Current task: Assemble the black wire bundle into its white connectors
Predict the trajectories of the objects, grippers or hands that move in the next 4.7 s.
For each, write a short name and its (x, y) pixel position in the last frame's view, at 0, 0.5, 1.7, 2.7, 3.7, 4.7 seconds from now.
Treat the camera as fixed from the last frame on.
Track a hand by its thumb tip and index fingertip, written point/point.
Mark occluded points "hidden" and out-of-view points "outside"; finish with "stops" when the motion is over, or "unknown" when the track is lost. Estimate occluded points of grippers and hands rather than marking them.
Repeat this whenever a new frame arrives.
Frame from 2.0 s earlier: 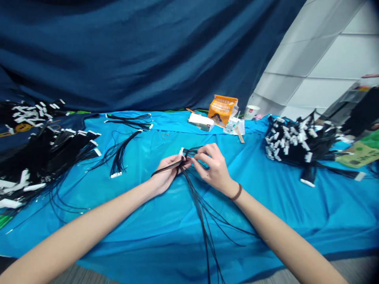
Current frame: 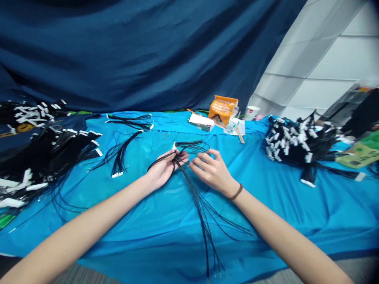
left hand: (176, 153)/(178, 153) (179, 156)/(181, 155) (180, 158)/(183, 159) (183, 157)/(186, 157) stops
right hand: (192, 166)/(191, 167) (190, 168)/(188, 167) (215, 139)/(210, 139) (194, 162)/(193, 168) stops

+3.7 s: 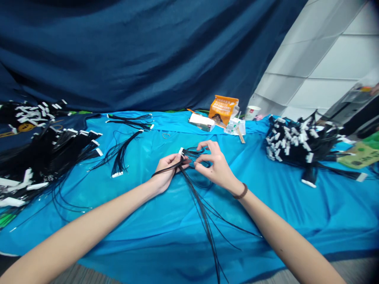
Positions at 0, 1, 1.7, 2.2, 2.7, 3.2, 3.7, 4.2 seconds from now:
left hand: (182, 155)/(187, 158) (182, 155)/(187, 157) (186, 158)/(190, 161) (187, 160)/(190, 163) (186, 157)/(188, 159) (176, 152)/(178, 152) (180, 155)/(182, 155) (185, 158)/(186, 157)
right hand: (195, 162)/(197, 168) (194, 163)/(195, 169) (193, 163)/(190, 166) (193, 162)/(191, 166) (193, 161)/(189, 160) (193, 168)/(187, 168) (191, 169)/(188, 167) (190, 169)/(187, 170)

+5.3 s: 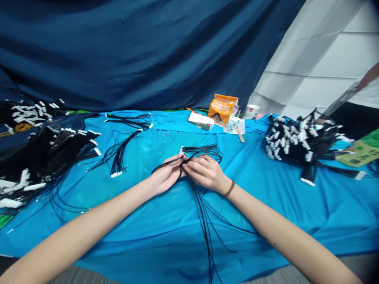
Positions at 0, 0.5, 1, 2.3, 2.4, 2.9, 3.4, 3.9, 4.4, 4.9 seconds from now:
left hand: (186, 158)/(186, 158) (180, 155)/(182, 154) (177, 153)/(180, 154) (179, 154)/(183, 155) (179, 154)/(183, 155) (180, 154)/(183, 155) (184, 155)/(187, 158) (186, 156)/(189, 158) (182, 154)/(186, 155) (181, 154)/(186, 156)
right hand: (189, 170)/(184, 170) (193, 164)/(188, 163) (226, 135)/(219, 133) (198, 158)/(196, 159) (198, 158)/(196, 158) (198, 159)/(194, 156) (194, 161)/(193, 161) (193, 161)/(196, 165) (195, 157)/(197, 163) (192, 157)/(195, 163)

